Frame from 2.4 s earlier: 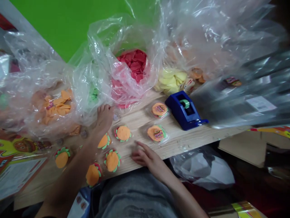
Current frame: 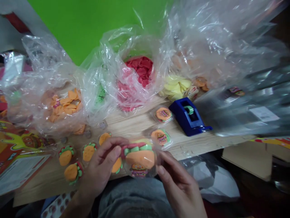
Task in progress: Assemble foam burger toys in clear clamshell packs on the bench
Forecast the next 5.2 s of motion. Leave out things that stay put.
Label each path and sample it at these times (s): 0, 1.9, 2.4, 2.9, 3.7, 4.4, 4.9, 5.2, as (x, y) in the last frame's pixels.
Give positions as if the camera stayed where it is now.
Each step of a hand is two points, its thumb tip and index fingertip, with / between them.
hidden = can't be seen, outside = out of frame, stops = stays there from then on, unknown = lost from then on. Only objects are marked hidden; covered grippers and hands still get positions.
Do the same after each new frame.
foam burger in clear clamshell pack: (140, 159) hidden hidden (161, 215) (156, 202) (161, 206) (162, 203) (134, 124)

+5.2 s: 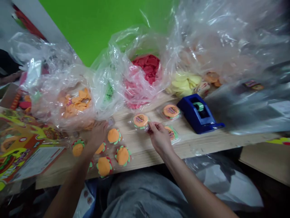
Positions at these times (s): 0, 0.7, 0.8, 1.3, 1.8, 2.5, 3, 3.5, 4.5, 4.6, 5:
foam burger in clear clamshell pack: (123, 156) (137, 166) (144, 169) (140, 158) (143, 158) (146, 161) (143, 155) (143, 156) (144, 181) (145, 175) (147, 164)
left hand: (106, 125)/(110, 124) (104, 113)/(106, 111) (105, 114)/(106, 110) (141, 178)/(127, 135) (140, 172)/(130, 133) (136, 155)/(138, 138) (136, 148)/(140, 139) unknown
right hand: (150, 123)/(150, 127) (139, 151)/(139, 152) (148, 153)/(148, 154) (152, 142)/(150, 141) (161, 173)/(166, 116) (159, 154)/(159, 126) (158, 157)/(154, 121) (147, 156)/(149, 129) (147, 178)/(140, 167) (149, 171)/(141, 161) (162, 169)/(151, 148)

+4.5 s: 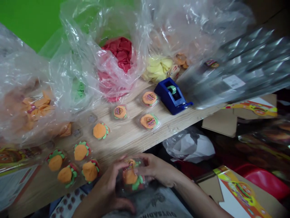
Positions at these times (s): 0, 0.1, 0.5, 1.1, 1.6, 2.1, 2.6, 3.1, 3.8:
foam burger in clear clamshell pack: (132, 174) (132, 168) (133, 158) (133, 160) (131, 159) (130, 160) (134, 174) (135, 183) (135, 186)
left hand: (132, 210)/(128, 165) (134, 193)/(127, 160) (129, 168)/(125, 155) (136, 183)/(130, 164) (124, 181)/(127, 159) (119, 169)/(126, 158) (125, 164)/(129, 164) (125, 173)/(129, 174) (126, 172)/(129, 177)
right hand: (133, 173)/(127, 162) (134, 165)/(127, 156) (146, 162)/(134, 141) (146, 151)/(133, 139) (141, 155)/(131, 138) (144, 152)/(132, 140) (143, 167)/(135, 162) (144, 181)/(137, 174) (142, 184)/(136, 174)

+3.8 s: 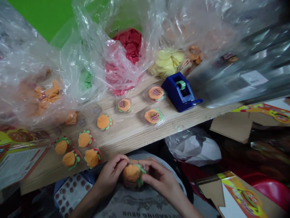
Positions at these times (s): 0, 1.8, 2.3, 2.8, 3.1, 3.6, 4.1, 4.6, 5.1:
foam burger in clear clamshell pack: (134, 174) hidden hidden (140, 134) (134, 134) (131, 127) stops
foam burger in clear clamshell pack: (104, 122) (104, 122) (104, 122) (104, 122) (104, 122) (104, 122) (99, 123) (98, 128) (103, 133)

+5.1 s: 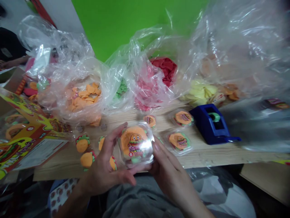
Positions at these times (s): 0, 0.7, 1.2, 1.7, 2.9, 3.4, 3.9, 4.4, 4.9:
foam burger in clear clamshell pack: (135, 144) (136, 144) (142, 155) (152, 169) hidden hidden (161, 189) (152, 187) (158, 191)
left hand: (133, 179)/(120, 128) (131, 166)/(122, 125) (121, 146)/(127, 138) (137, 155)/(143, 156) unknown
right hand: (151, 142)/(139, 128) (154, 142)/(143, 127) (158, 148)/(150, 139) (170, 165)/(163, 157) unknown

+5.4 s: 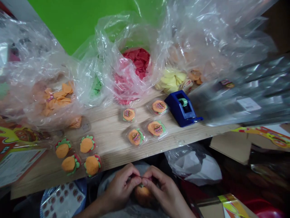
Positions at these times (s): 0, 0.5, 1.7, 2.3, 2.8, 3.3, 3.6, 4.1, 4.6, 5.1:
foam burger in clear clamshell pack: (143, 193) (146, 194) (105, 116) stops
foam burger in clear clamshell pack: (92, 165) (92, 165) (91, 167) (111, 160) (112, 150) (117, 141) (116, 138) (115, 145) (117, 155) (121, 166)
left hand: (140, 177)/(138, 181) (141, 180)/(139, 187) (83, 122)/(85, 122) (72, 126)/(69, 118) (99, 135)/(104, 126) (108, 136)/(113, 125) (110, 157)/(109, 143) (110, 165)/(108, 156) (103, 145)/(108, 138) (115, 155)/(120, 159)
right hand: (141, 177)/(143, 185) (145, 179)/(144, 185) (96, 158)/(95, 155) (117, 147)/(120, 146) (120, 138)/(113, 135) (126, 136)/(119, 133) (124, 131)/(116, 125) (127, 142)/(117, 128) (125, 148)/(117, 140) (128, 162)/(124, 165)

